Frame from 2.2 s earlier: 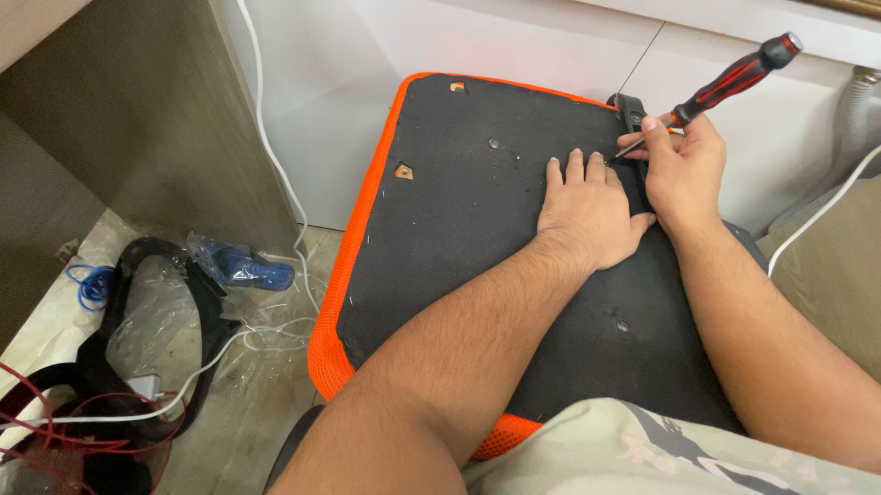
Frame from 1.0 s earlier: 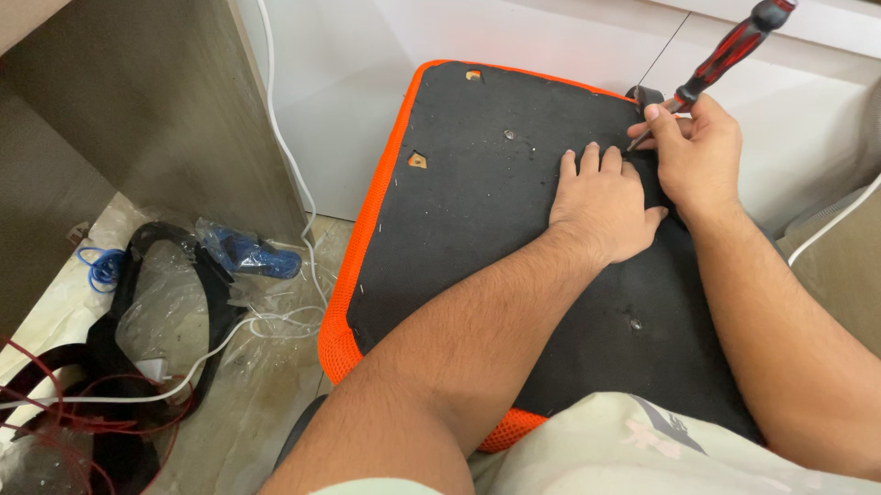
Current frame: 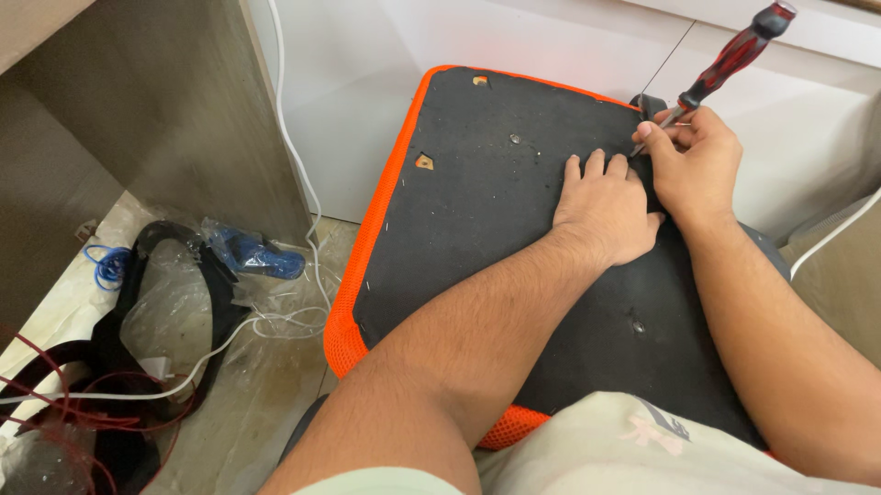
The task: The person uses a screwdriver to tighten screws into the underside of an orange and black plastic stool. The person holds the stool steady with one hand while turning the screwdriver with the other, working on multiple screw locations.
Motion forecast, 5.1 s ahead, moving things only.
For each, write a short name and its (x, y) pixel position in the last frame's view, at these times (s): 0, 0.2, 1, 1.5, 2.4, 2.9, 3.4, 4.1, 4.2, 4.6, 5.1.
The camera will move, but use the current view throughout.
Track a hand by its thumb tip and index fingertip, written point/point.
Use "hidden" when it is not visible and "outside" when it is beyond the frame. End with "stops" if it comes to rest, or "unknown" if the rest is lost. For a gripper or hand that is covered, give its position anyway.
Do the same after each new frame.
left hand: (659, 222)/(623, 175) (658, 222)/(623, 172) (656, 222)/(625, 172) (659, 223)/(627, 172) (652, 153)/(642, 147) (652, 146)/(647, 144) (647, 148)/(643, 145) (649, 148)/(640, 144) (650, 150)/(641, 139) (651, 151)/(647, 141) (655, 155)/(649, 140)
right hand: (650, 129)/(661, 124) (640, 132)/(647, 128) (653, 131)/(663, 119) (656, 132)/(670, 114) (661, 119)/(659, 119) (664, 117)/(685, 94) (676, 111)/(698, 106) (668, 112)/(688, 103) (669, 113)/(686, 107) (672, 114)/(686, 114) (673, 121)/(685, 113)

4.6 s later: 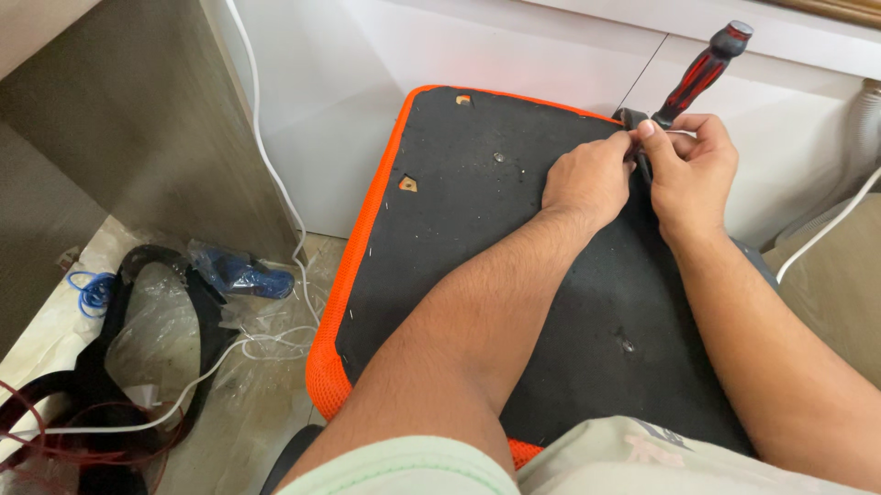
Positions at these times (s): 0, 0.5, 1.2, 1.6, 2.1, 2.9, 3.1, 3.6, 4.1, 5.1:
left hand: (632, 162)/(628, 151) (636, 166)/(629, 151) (629, 170)/(628, 172) (634, 166)/(627, 166) (636, 166)/(630, 158) (631, 165)/(635, 154) (632, 168)/(630, 160) (629, 163)/(627, 159) (627, 169)/(625, 159) (613, 172)/(620, 161)
right hand: (651, 125)/(665, 124) (652, 132)/(664, 124) (642, 130)/(657, 118) (656, 125)/(664, 116) (660, 130)/(663, 121) (665, 125)/(658, 115) (662, 126)/(666, 116) (659, 129)/(669, 118) (665, 124)/(664, 116) (673, 128)/(672, 118)

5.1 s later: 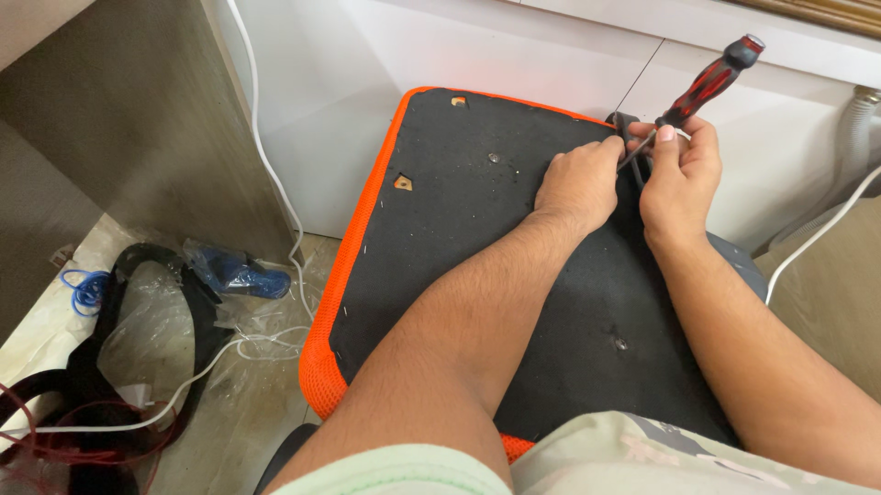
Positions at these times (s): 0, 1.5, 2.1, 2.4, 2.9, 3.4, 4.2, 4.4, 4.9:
red and black screwdriver: (687, 104) (712, 116) (718, 119) (718, 120) (724, 121) (728, 123) stops
left hand: (607, 172)/(614, 161) (599, 192)/(610, 175) (616, 198)/(605, 171) (606, 197)/(604, 164) (618, 190)/(606, 158) (612, 199)/(613, 165) (602, 201)/(609, 188) (600, 205)/(608, 188) (607, 197)/(605, 175)
right hand: (666, 128)/(664, 119) (686, 126)/(689, 108) (695, 130)/(695, 112) (697, 130)/(696, 115) (700, 129)/(700, 115) (705, 130)/(703, 116) stops

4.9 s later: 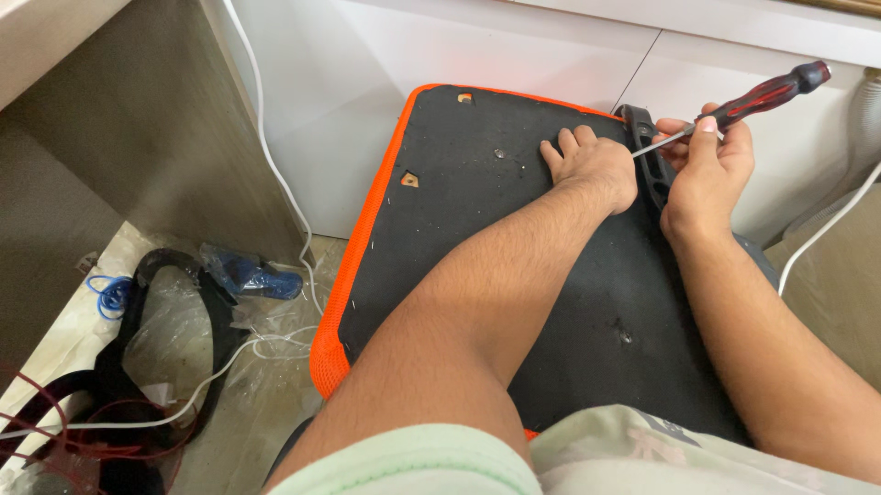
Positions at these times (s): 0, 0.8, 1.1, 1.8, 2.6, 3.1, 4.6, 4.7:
red and black screwdriver: (731, 113) (725, 109) (719, 114) (713, 122) (708, 131) (719, 134) (753, 119) (746, 115)
left hand: (608, 188)/(606, 167) (606, 184)/(596, 160) (612, 186)/(595, 148) (610, 187)/(596, 158) (616, 187)/(595, 161) (623, 190)/(603, 146) (623, 171)/(631, 145) (621, 172)/(631, 146)
right hand: (711, 119)/(704, 108) (701, 115)/(700, 107) (693, 119)/(697, 119) (689, 122)/(697, 127) (686, 126)/(682, 138) (699, 129)/(690, 139) (728, 116)/(734, 119) (716, 115)/(726, 112)

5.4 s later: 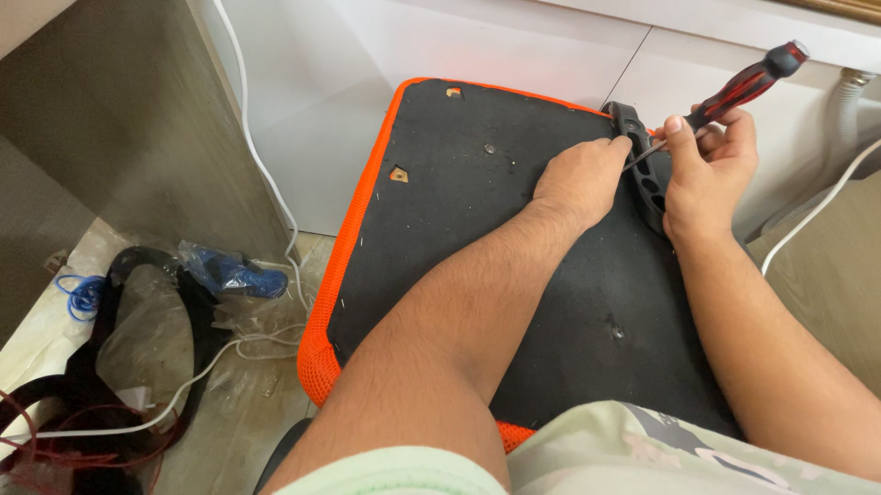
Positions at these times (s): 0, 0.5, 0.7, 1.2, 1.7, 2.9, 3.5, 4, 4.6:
red and black screwdriver: (712, 110) (710, 106) (715, 110) (707, 111) (706, 114) (700, 114) (693, 122) (719, 128) (716, 124)
left hand: (602, 176)/(615, 158) (599, 179)/(619, 162) (597, 179)/(616, 161) (597, 181)/(618, 159) (599, 183)/(615, 165) (622, 178)/(614, 169) (598, 177)/(614, 170) stops
right hand: (673, 119)/(699, 108) (668, 114)/(694, 117) (670, 118)/(702, 110) (667, 123)/(695, 108) (662, 123)/(689, 118) (659, 120)/(656, 122) (659, 127)/(676, 120) (688, 121)/(704, 116) (686, 119)/(702, 111)

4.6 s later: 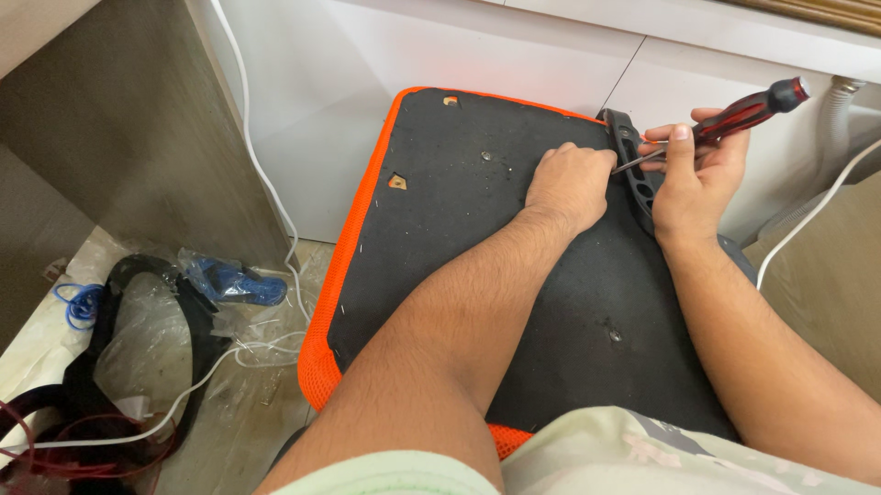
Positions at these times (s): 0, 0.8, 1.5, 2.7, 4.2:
red and black screwdriver: (710, 129) (694, 118) stops
left hand: (593, 184)/(604, 177) (594, 182)/(609, 174) (618, 172)/(608, 180) (595, 189)/(607, 171) (592, 177)/(602, 170)
right hand: (681, 124)/(697, 116) (657, 121)/(679, 111) (656, 123)/(667, 98) (656, 122)/(661, 112) (631, 146)/(629, 140)

